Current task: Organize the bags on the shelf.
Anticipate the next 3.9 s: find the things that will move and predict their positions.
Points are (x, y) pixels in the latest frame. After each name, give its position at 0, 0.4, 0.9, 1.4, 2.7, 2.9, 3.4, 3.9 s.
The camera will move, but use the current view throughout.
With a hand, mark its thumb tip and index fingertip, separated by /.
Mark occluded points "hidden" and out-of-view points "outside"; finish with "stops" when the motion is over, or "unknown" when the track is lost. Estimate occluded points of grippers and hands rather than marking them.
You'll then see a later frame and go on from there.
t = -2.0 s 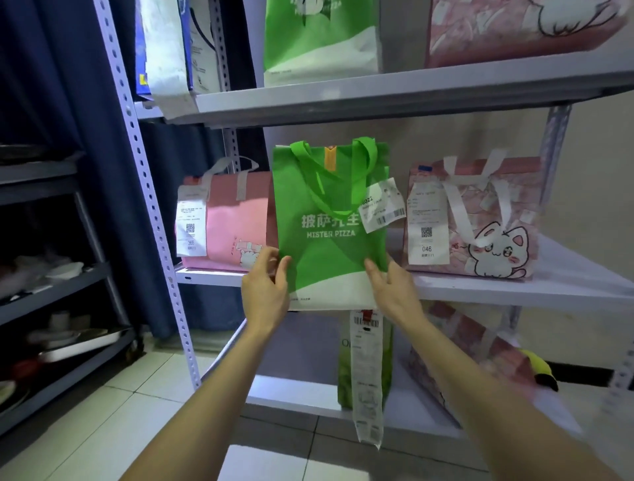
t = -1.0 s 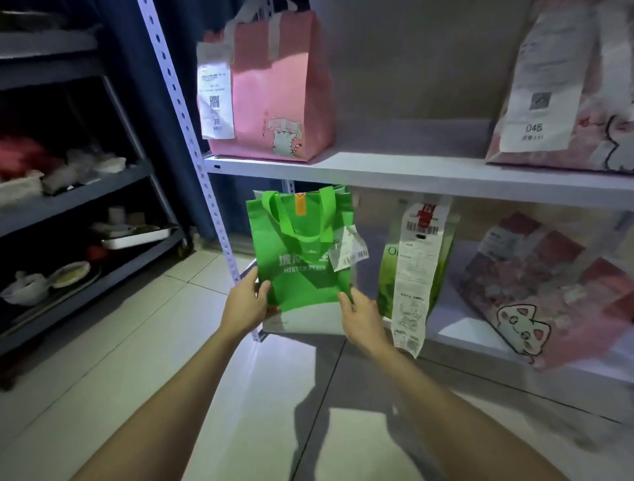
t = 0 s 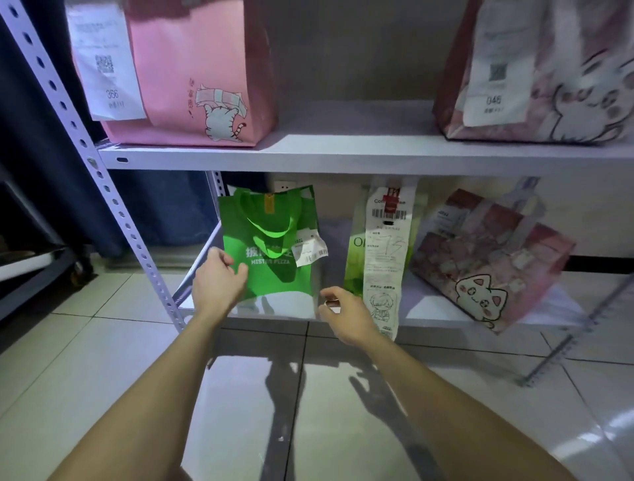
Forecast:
tall green bag with long receipt: (383, 253) (383, 253) (388, 264) (419, 262) (383, 22) (385, 23) (395, 38) (395, 38)
left hand: (240, 266)/(231, 267) (354, 287)/(347, 267) (354, 268)/(358, 264) (374, 258)/(382, 252) (339, 127)/(337, 103) (339, 141)/(341, 105) (341, 152)/(343, 118) (395, 255)/(399, 240)
right hand: (321, 306)/(322, 294) (396, 276)/(412, 281) (410, 276)/(408, 279) (444, 256)/(447, 261) (396, 130)/(409, 119) (399, 138)/(410, 126) (455, 146)/(451, 133) (490, 284)/(491, 281)

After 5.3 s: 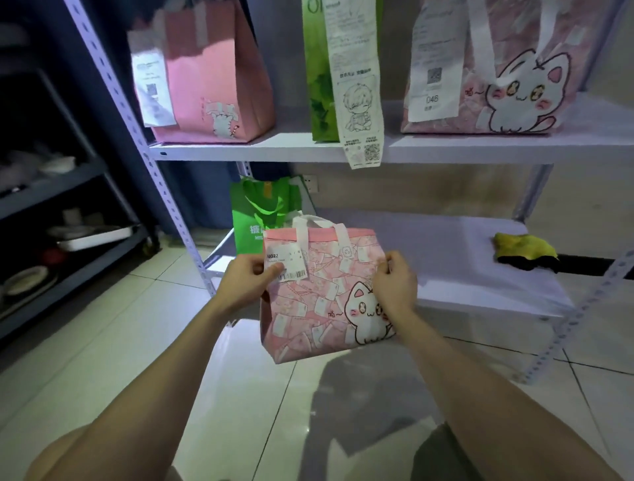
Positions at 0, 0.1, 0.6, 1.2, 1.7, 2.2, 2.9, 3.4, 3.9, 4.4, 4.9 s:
green Mister Pizza bag: (266, 213) (266, 213) (266, 213) (305, 228) (397, 238) (393, 232) stops
pink patterned cat bag with small label: (325, 293) (301, 299) (206, 308) (227, 278) (272, 263) (265, 238) (280, 240) (277, 234) stops
plain pink bag with receipt 366: (198, 77) (198, 77) (198, 77) (198, 77) (198, 77) (198, 77) (198, 77) (198, 77) (198, 77) (198, 77) (211, 85)
left hand: (281, 264)/(285, 268) (255, 272)/(259, 277) (176, 281)/(182, 284) (191, 261)/(195, 264) (234, 235)/(237, 235) (216, 225)/(220, 232) (252, 261)/(243, 248) (246, 259)/(239, 242) (228, 241)/(224, 230) (178, 173)/(179, 161) (153, 115)/(139, 94)
right hand: (386, 260)/(381, 269) (358, 262)/(355, 270) (293, 257)/(304, 258) (338, 255)/(339, 259) (423, 275)/(445, 278) (316, 252)/(319, 257) (313, 260)/(319, 262) (309, 266)/(318, 264) (299, 233)/(299, 231) (226, 119)/(239, 120) (251, 83)/(249, 93)

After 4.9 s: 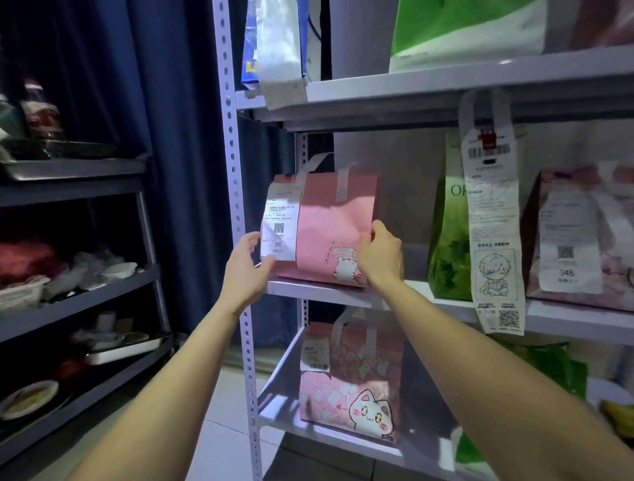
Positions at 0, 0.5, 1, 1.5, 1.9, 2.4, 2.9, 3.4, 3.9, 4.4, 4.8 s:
plain pink bag with receipt 366: (319, 228) (320, 236) (327, 249) (357, 261) (422, 264) (522, 205) outside outside outside (594, 451) (591, 433)
left hand: (271, 254)/(259, 233) (267, 238)/(260, 241) (272, 236)/(267, 249) (304, 253)/(295, 269) (354, 250)/(341, 267) (460, 193)/(452, 212) (581, 285)/(583, 295) (633, 462)/outside outside (540, 453)/(534, 447) (544, 470)/(528, 434)
right hand: (371, 236)/(368, 244) (388, 240)/(390, 255) (411, 248)/(415, 264) (504, 261)/(498, 281) (615, 235)/(555, 265) outside outside outside outside outside outside

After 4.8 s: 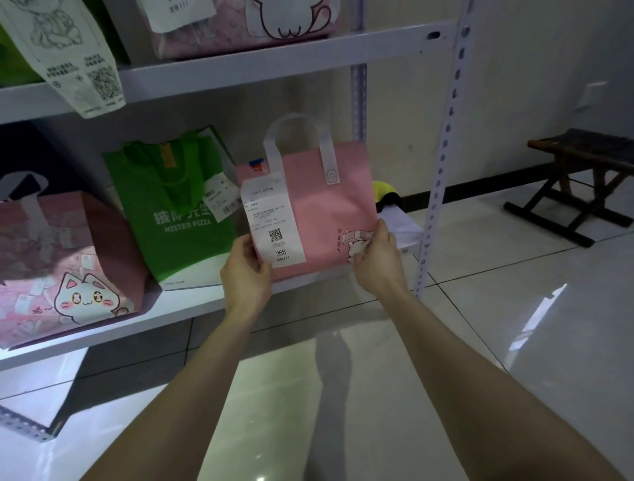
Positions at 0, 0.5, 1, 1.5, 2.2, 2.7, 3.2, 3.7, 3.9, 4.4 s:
pink patterned cat bag with receipt 046: (243, 25) (243, 25) outside outside outside outside outside outside outside outside
left hand: (267, 260)/(253, 237) (236, 232)/(227, 202) (196, 19)/outside (196, 28)/outside unknown
right hand: (363, 256)/(378, 222) (366, 197)/(374, 173) outside outside outside outside outside outside outside outside

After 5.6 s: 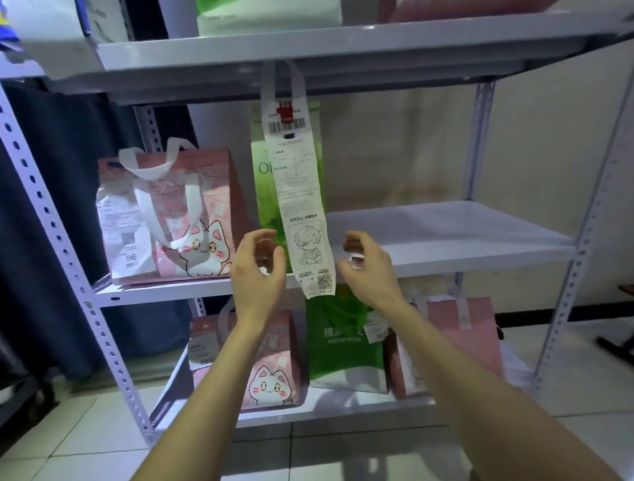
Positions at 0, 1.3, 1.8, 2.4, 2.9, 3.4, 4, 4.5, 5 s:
plain pink bag with receipt 366: (456, 342) (445, 359) (461, 393) (478, 269) (432, 190) (428, 198) (435, 200) stops
left hand: (278, 248)/(274, 233) (417, 329)/(413, 327) (452, 326)/(442, 322) (435, 202)/(421, 203) (404, 193)/(377, 181) (399, 242)/(382, 219) (383, 256)/(363, 227) (325, 355)/(325, 343) (326, 372)/(308, 358)
right hand: (338, 258)/(346, 236) (508, 355)/(519, 327) (549, 344)/(545, 345) (548, 268)/(559, 265) (501, 180)/(504, 189) (468, 221)/(482, 220) (482, 226)/(497, 210) (378, 351)/(381, 343) (371, 359)/(377, 350)

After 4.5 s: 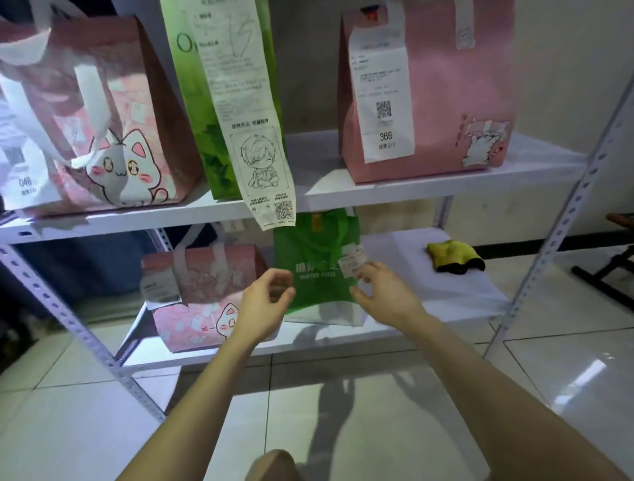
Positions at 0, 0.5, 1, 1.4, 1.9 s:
green Mister Pizza bag: (317, 266) (319, 266) (333, 276) stops
left hand: (292, 291)/(293, 279) (297, 308)/(280, 294) (299, 339)/(294, 297) (280, 344)/(274, 311) (183, 360)/(172, 332)
right hand: (351, 286)/(355, 278) (346, 293)/(353, 284) (368, 316)/(368, 294) (357, 354)/(366, 350) (245, 328)/(262, 304)

